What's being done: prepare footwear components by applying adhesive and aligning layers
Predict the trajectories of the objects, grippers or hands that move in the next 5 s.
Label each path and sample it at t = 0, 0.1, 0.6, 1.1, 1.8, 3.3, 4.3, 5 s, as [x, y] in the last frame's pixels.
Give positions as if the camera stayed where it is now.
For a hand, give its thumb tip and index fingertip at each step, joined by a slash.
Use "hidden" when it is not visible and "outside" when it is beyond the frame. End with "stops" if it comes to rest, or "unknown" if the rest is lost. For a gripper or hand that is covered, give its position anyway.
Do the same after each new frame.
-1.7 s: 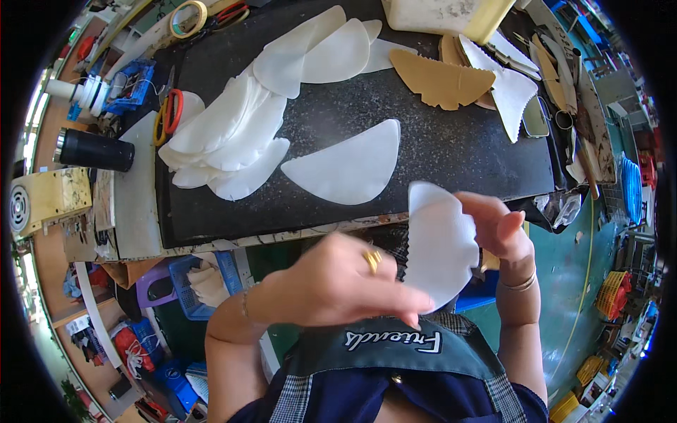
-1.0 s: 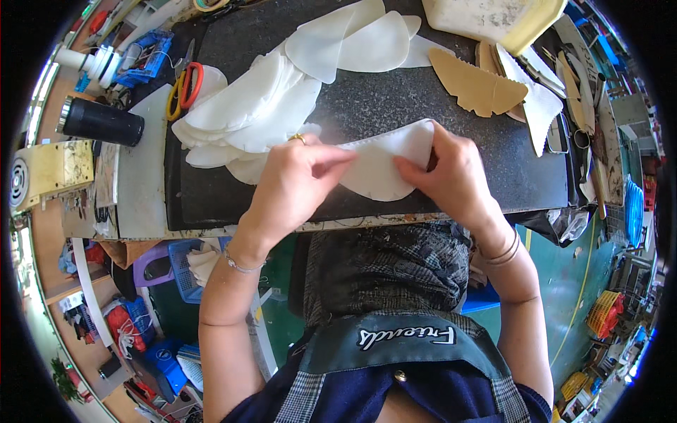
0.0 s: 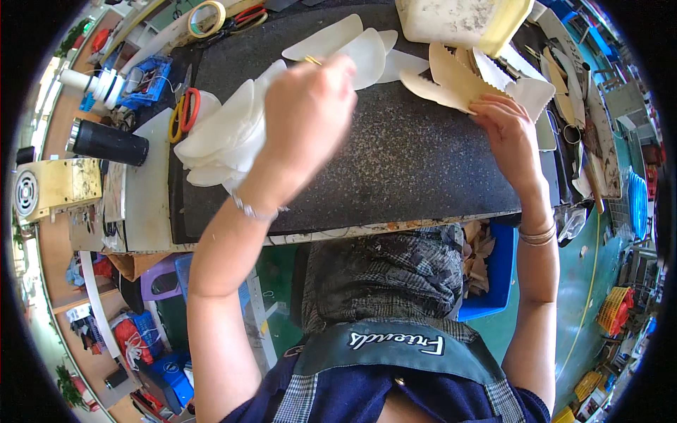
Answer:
translucent half-moon piece: [342, 102] [351, 109] [401, 171] stops
tan-backed serrated adhesive piece: [444, 90] [469, 74] [416, 118] [457, 264] [407, 173] hidden hidden hidden
tan-backed serrated adhesive piece: hidden hidden [470, 84] [470, 84] [470, 84] [440, 93] [446, 121] [475, 227]
left hand: [346, 87]/[348, 81] [404, 148]/[400, 120] [416, 230]/[422, 185] [443, 334]/[474, 285] [305, 143]/[339, 138] [396, 266]/[389, 256] [456, 173]/[454, 155] [443, 235]/[455, 213]
right hand: [485, 112]/[488, 109] [493, 107]/[494, 102] [486, 162]/[477, 164] [451, 304]/[469, 298] [496, 261]/[488, 262] [484, 117]/[483, 114] [471, 194]/[464, 192] [463, 242]/[449, 235]

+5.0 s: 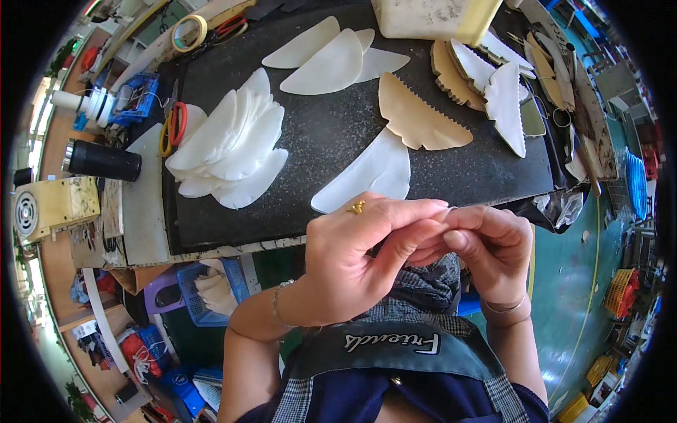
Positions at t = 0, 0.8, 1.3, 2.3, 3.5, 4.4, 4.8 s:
translucent half-moon piece: [368, 174] [368, 174] [368, 174] [368, 174] [263, 130] hidden hidden
tan-backed serrated adhesive piece: [446, 216] [434, 189] [433, 196] [459, 218] [264, 130] hidden hidden
tan-backed serrated adhesive piece: [419, 118] [419, 118] [419, 118] [419, 118] [436, 106] [484, 71] [463, 221]
left hand: [426, 228]/[437, 205] [415, 206]/[424, 179] [415, 213]/[420, 186] [410, 284]/[428, 274] [260, 175]/[265, 142] [375, 199]/[374, 183] [440, 281]/[455, 251]
right hand: [448, 235]/[433, 228] [432, 207]/[418, 194] [428, 210]/[417, 204] [476, 243]/[449, 216] [469, 136]/[461, 114] [511, 134]/[502, 132] [457, 257]/[477, 261]

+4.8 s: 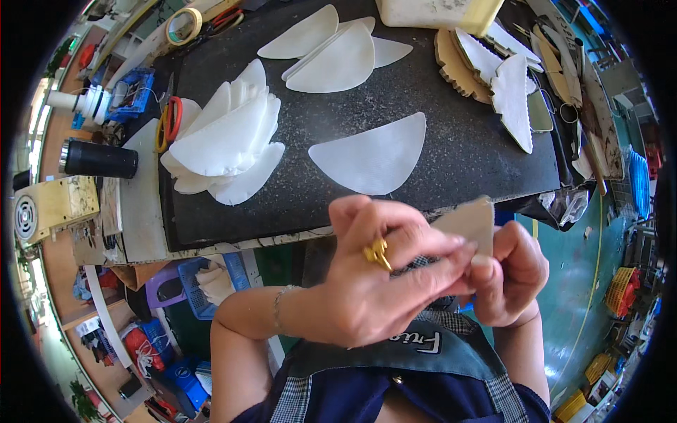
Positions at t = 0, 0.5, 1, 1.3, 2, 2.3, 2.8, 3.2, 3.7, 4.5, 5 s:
translucent half-moon piece: [372, 157] [372, 157] [372, 157] [372, 157] [372, 157] [389, 170] [408, 187] [375, 159] stops
tan-backed serrated adhesive piece: [468, 224] [468, 217] [458, 208] [426, 175] [406, 183] [375, 156] [408, 184] hidden hidden hidden hidden
white serrated adhesive piece: [512, 99] [512, 99] [512, 99] [512, 99] [512, 99] [512, 99] [512, 99] [539, 54] [502, 59] stops
tan-backed serrated adhesive piece: hidden hidden hidden hidden hidden hidden hidden hidden hidden [449, 79] [463, 84]
left hand: [442, 285]/[458, 256] [435, 247]/[438, 226] [448, 249]/[445, 203] [362, 150]/[394, 153] [338, 198]/[349, 189] [338, 156]/[339, 147] [383, 222]/[407, 197] [385, 246]/[398, 250] [396, 237]/[398, 178] [444, 144]/[452, 104] [443, 137]/[438, 84]
right hand: [459, 262]/[480, 266] [453, 244]/[437, 240] [441, 227]/[446, 225] [507, 225]/[501, 225] [428, 174]/[432, 154] [394, 149]/[408, 140] [510, 135]/[536, 107] [542, 93]/[554, 82] [488, 98]/[486, 90] [474, 108]/[467, 92] [480, 100]/[481, 101]

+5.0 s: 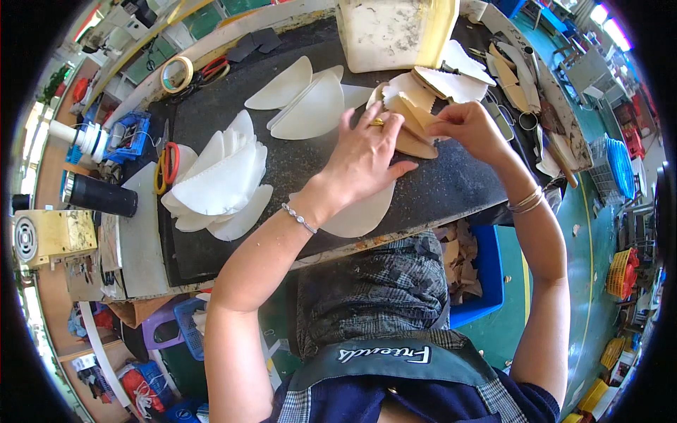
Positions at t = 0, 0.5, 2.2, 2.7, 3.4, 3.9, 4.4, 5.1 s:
translucent half-moon piece: [313, 108] [313, 108] [313, 108] [313, 108] [313, 108] [307, 113] [309, 188] [354, 185]
tan-backed serrated adhesive piece: [417, 116] [357, 103] [352, 200] [347, 208] [206, 169] stops
white serrated adhesive piece: hidden hidden [401, 102] [401, 102] [401, 91] [409, 103] [411, 97] [446, 100]
tan-backed serrated adhesive piece: hidden hidden hidden hidden [391, 124] [391, 124] [391, 124] [390, 107]
left hand: [405, 165]/[395, 120] [395, 132]/[360, 97] [312, 214]/[312, 207] [320, 217]/[327, 194] [306, 147]/[307, 120] [295, 155]/[298, 148] [393, 179]/[400, 156] [372, 235]/[376, 215]
right hand: [434, 127]/[436, 128] [439, 162]/[433, 177] [374, 193]/[380, 178] [377, 208]/[397, 195] [427, 126]/[427, 114] [435, 138]/[436, 133] [446, 125]/[440, 115] [424, 143]/[424, 123]

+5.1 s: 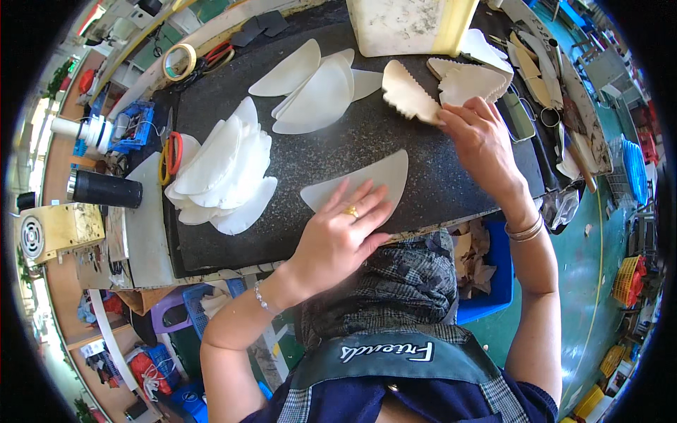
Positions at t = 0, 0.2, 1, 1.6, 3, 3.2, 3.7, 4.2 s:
tan-backed serrated adhesive piece: [408, 95] [423, 81] [341, 151] [422, 243] [447, 234] [411, 225] [354, 199] [396, 189]
left hand: [384, 233]/[389, 213] [382, 231]/[394, 214] [365, 188]/[336, 149] [418, 278]/[410, 241] [406, 290]/[421, 287] [349, 276]/[361, 271] [319, 206]/[295, 182] [326, 196]/[303, 171]
right hand: [444, 137]/[445, 114] [453, 114]/[451, 100] [426, 200]/[422, 206] [412, 255]/[429, 253] [499, 200]/[436, 200] [419, 209]/[416, 177] [374, 192]/[385, 177] [420, 184]/[435, 167]

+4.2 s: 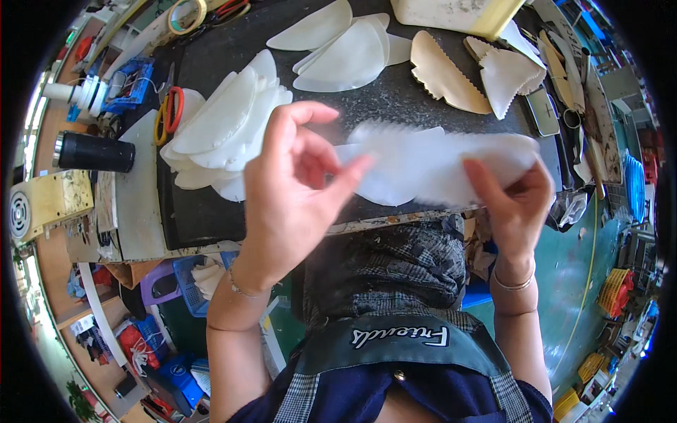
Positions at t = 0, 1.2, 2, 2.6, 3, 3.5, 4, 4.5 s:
tan-backed serrated adhesive piece: [439, 164] [518, 199] hidden hidden hidden hidden hidden hidden
tan-backed serrated adhesive piece: [444, 75] [444, 75] [439, 67] [428, 105] [505, 211] [494, 207] [505, 179] [417, 105]
left hand: [359, 162]/[337, 131] [482, 205]/[486, 186] [448, 195]/[458, 181] [421, 118]/[345, 63] [483, 248]/[499, 224] [478, 225]/[492, 198] [460, 200]/[457, 180] [335, 137]/[363, 119]
right hand: [464, 162]/[479, 146] [580, 190]/[576, 180] [468, 97]/[473, 89] [490, 177]/[481, 190] [491, 226]/[493, 232] [491, 211]/[470, 207] [474, 228]/[477, 222] [512, 264]/[483, 239]

